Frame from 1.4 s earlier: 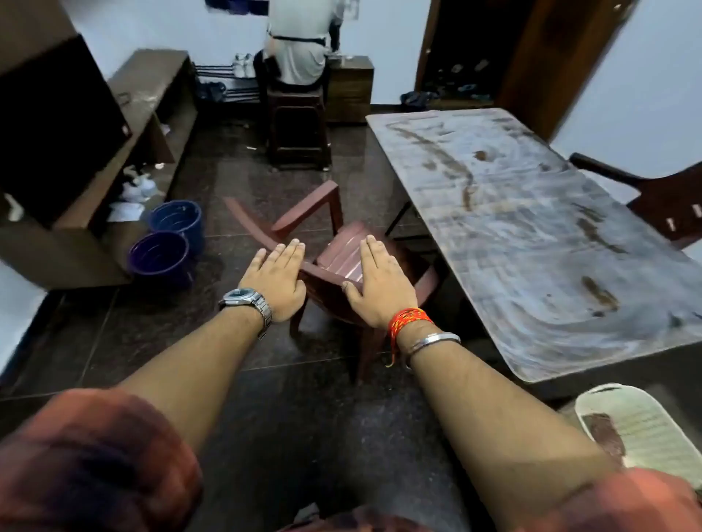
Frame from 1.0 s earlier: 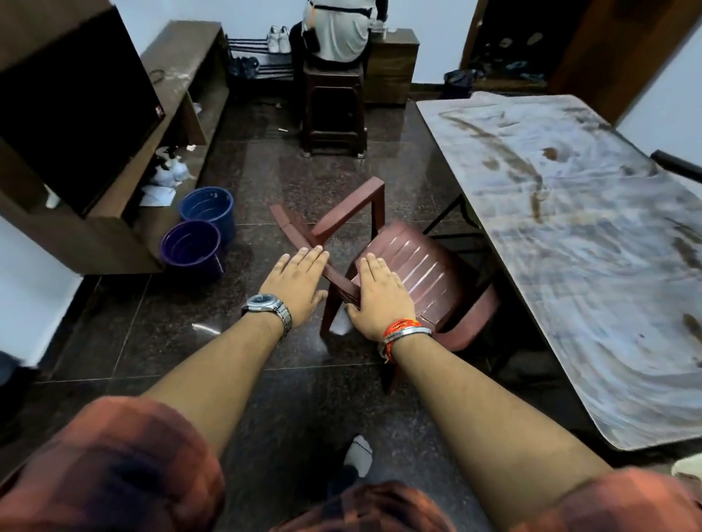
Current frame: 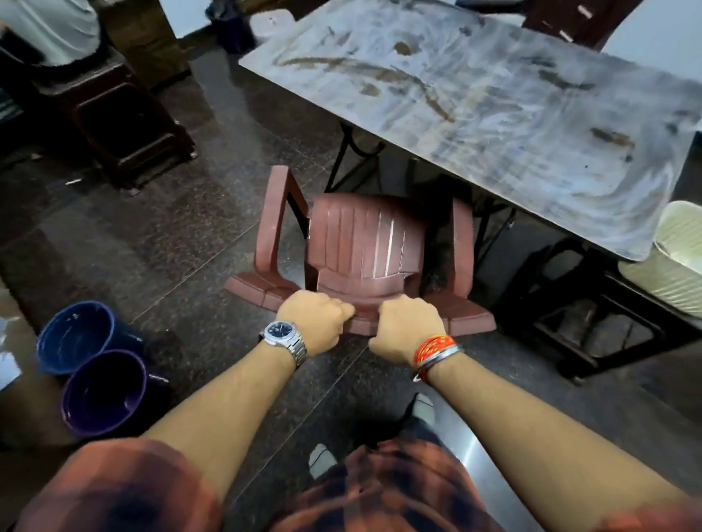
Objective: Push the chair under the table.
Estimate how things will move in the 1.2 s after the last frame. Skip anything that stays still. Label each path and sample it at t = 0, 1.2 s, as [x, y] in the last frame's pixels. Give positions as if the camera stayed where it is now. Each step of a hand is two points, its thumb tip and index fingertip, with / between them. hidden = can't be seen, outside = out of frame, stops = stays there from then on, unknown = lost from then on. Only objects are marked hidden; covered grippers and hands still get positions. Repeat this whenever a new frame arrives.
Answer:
maroon plastic armchair: [362, 263] [356, 202]
left hand: [335, 324]/[343, 316] [300, 210]/[309, 216]
right hand: [373, 334]/[383, 321] [321, 219]/[336, 217]

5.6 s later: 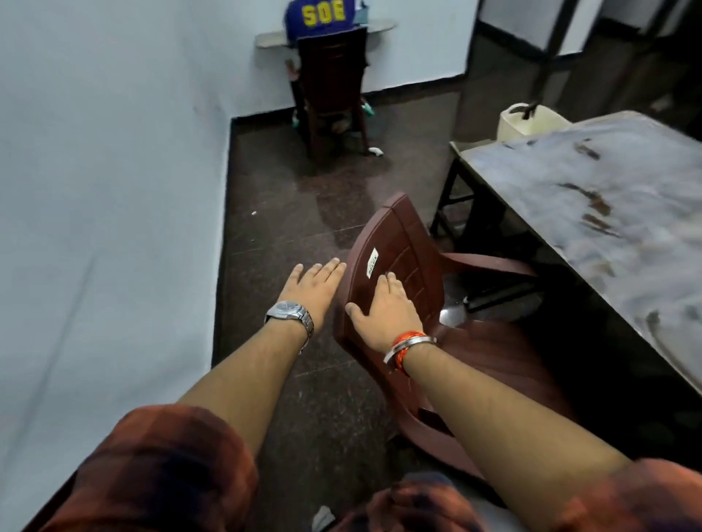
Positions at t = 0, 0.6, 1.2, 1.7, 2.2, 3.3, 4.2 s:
maroon plastic armchair: [450, 340] [446, 332] [436, 332] [437, 327] [449, 328] [512, 326] [511, 309]
left hand: [312, 296]/[341, 255] [353, 243]/[386, 227] [371, 243]/[388, 249] [361, 255]/[364, 256] [361, 298]/[378, 293] [445, 299]/[453, 300] [442, 305]/[460, 294]
right hand: [350, 303]/[384, 274] [337, 266]/[376, 250] [354, 263]/[369, 270] [352, 290]/[359, 290] [366, 344]/[369, 343] [476, 355]/[475, 349] [440, 295]/[469, 310]

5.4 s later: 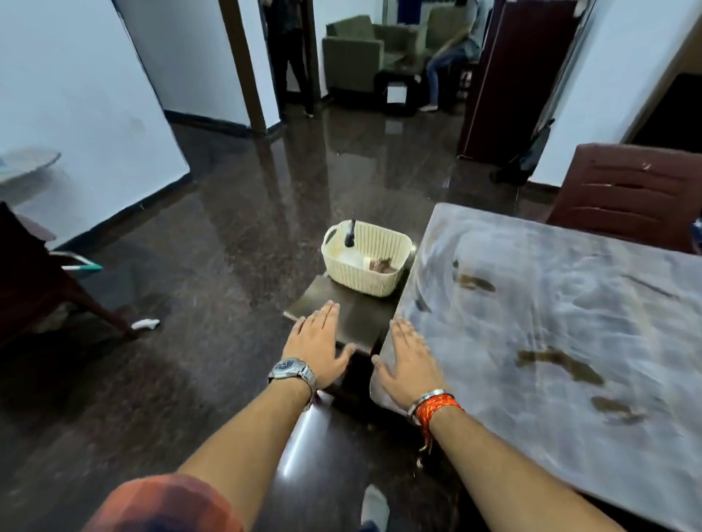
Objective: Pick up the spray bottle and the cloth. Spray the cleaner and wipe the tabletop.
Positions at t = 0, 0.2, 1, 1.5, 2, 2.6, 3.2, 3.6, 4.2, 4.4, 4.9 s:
white spray bottle with black nozzle: [350, 252] [350, 252] [350, 252] [352, 253] [354, 239] [389, 252] [440, 293] [443, 286] [447, 276] [449, 277] [435, 265]
red checkered cloth: [382, 265] [382, 265] [382, 265] [378, 257] [374, 248] [449, 257] [522, 312] [518, 294] [528, 267] [488, 278] [483, 249]
left hand: [353, 340]/[334, 298] [352, 289]/[335, 256] [347, 252]/[341, 232] [358, 252]/[354, 243] [360, 232]/[356, 230] [430, 221]/[414, 233] [481, 262]/[471, 264] [484, 253]/[474, 259] [485, 246]/[473, 252] [484, 248]/[473, 252] [461, 233]/[455, 244]
right hand: [377, 353]/[394, 315] [375, 297]/[392, 270] [362, 261]/[371, 254] unknown

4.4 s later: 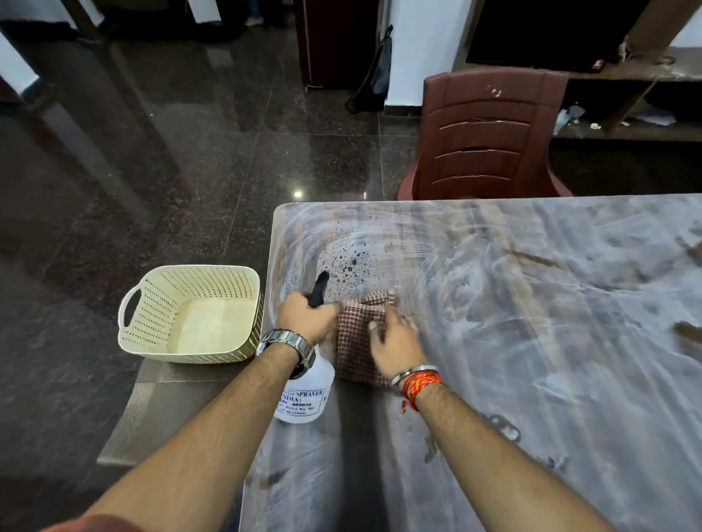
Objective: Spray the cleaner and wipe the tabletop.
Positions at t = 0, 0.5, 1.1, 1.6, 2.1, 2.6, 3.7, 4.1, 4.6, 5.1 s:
white spray bottle with black nozzle: [305, 373] [284, 345] [276, 319] [282, 311] [289, 309] [273, 332] [210, 462] [240, 527] outside outside
red checkered cloth: [362, 335] [348, 278] [316, 237] [297, 222] [397, 239] [401, 296] [295, 403] [439, 497] outside [452, 427]
left hand: [344, 306]/[329, 317] [309, 276]/[305, 292] [296, 254]/[293, 267] [305, 251]/[303, 260] [309, 246]/[305, 259] [295, 258]/[288, 273] [243, 352]/[233, 370] [282, 403]/[270, 415] [266, 417]/[249, 445] [278, 431]/[260, 447]
right hand: [373, 320]/[385, 298] [325, 288]/[326, 261] [296, 245]/[292, 229] [278, 236]/[272, 219] [374, 242]/[382, 222] [375, 300]/[384, 280] [249, 448]/[245, 409] [401, 497]/[414, 452] outside [423, 422]/[437, 387]

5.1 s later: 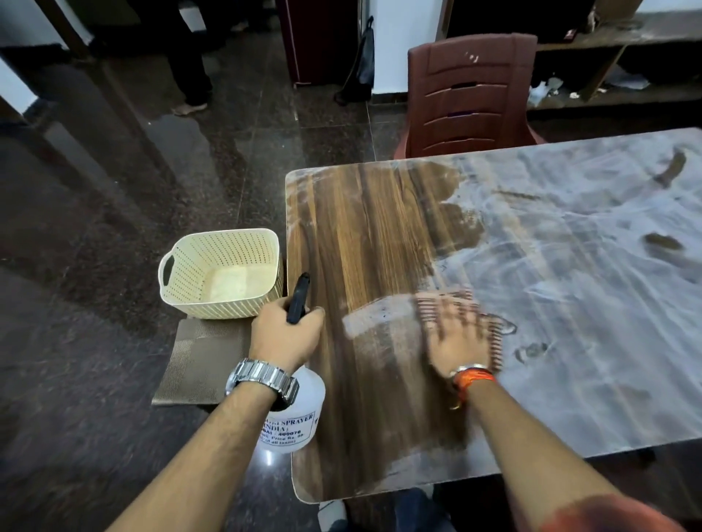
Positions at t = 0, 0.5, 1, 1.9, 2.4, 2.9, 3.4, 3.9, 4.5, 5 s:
white spray bottle with black nozzle: [291, 397] [352, 369] [375, 372] [418, 452] [594, 527] outside outside outside outside outside
red checkered cloth: [458, 327] [433, 272] [426, 399] [561, 424] [639, 419] outside outside outside outside [650, 334]
left hand: [320, 308]/[306, 326] [369, 292]/[362, 305] [403, 288]/[389, 301] [456, 357]/[438, 371] [616, 417]/[600, 434] outside outside outside outside outside
right hand: [434, 324]/[443, 299] [417, 281]/[416, 259] [404, 435]/[387, 399] [531, 435]/[528, 399] [655, 418]/[627, 393] outside outside outside outside [687, 369]/[644, 366]

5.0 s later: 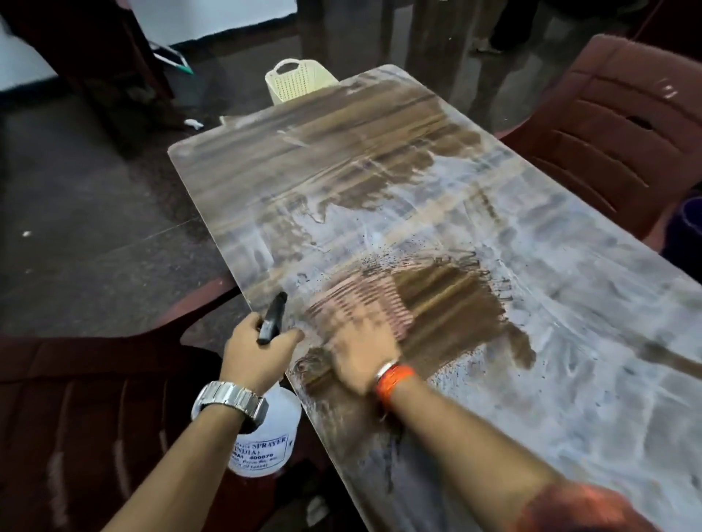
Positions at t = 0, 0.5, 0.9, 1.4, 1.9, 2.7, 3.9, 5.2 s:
white spray bottle with black nozzle: [264, 422] [250, 371] [267, 307] [282, 293] [309, 353] outside outside outside
red checkered cloth: [360, 309] [351, 255] [400, 195] [407, 187] [429, 273] [502, 412] outside outside
left hand: [299, 331]/[279, 338] [283, 291]/[266, 300] [296, 240]/[276, 245] [305, 230]/[292, 236] [337, 275]/[322, 284] [369, 504]/[348, 518] outside outside
right hand: [336, 341]/[326, 310] [319, 281]/[316, 259] [376, 209]/[373, 190] [386, 202]/[379, 182] [415, 307]/[398, 281] [459, 441]/[449, 395] outside outside

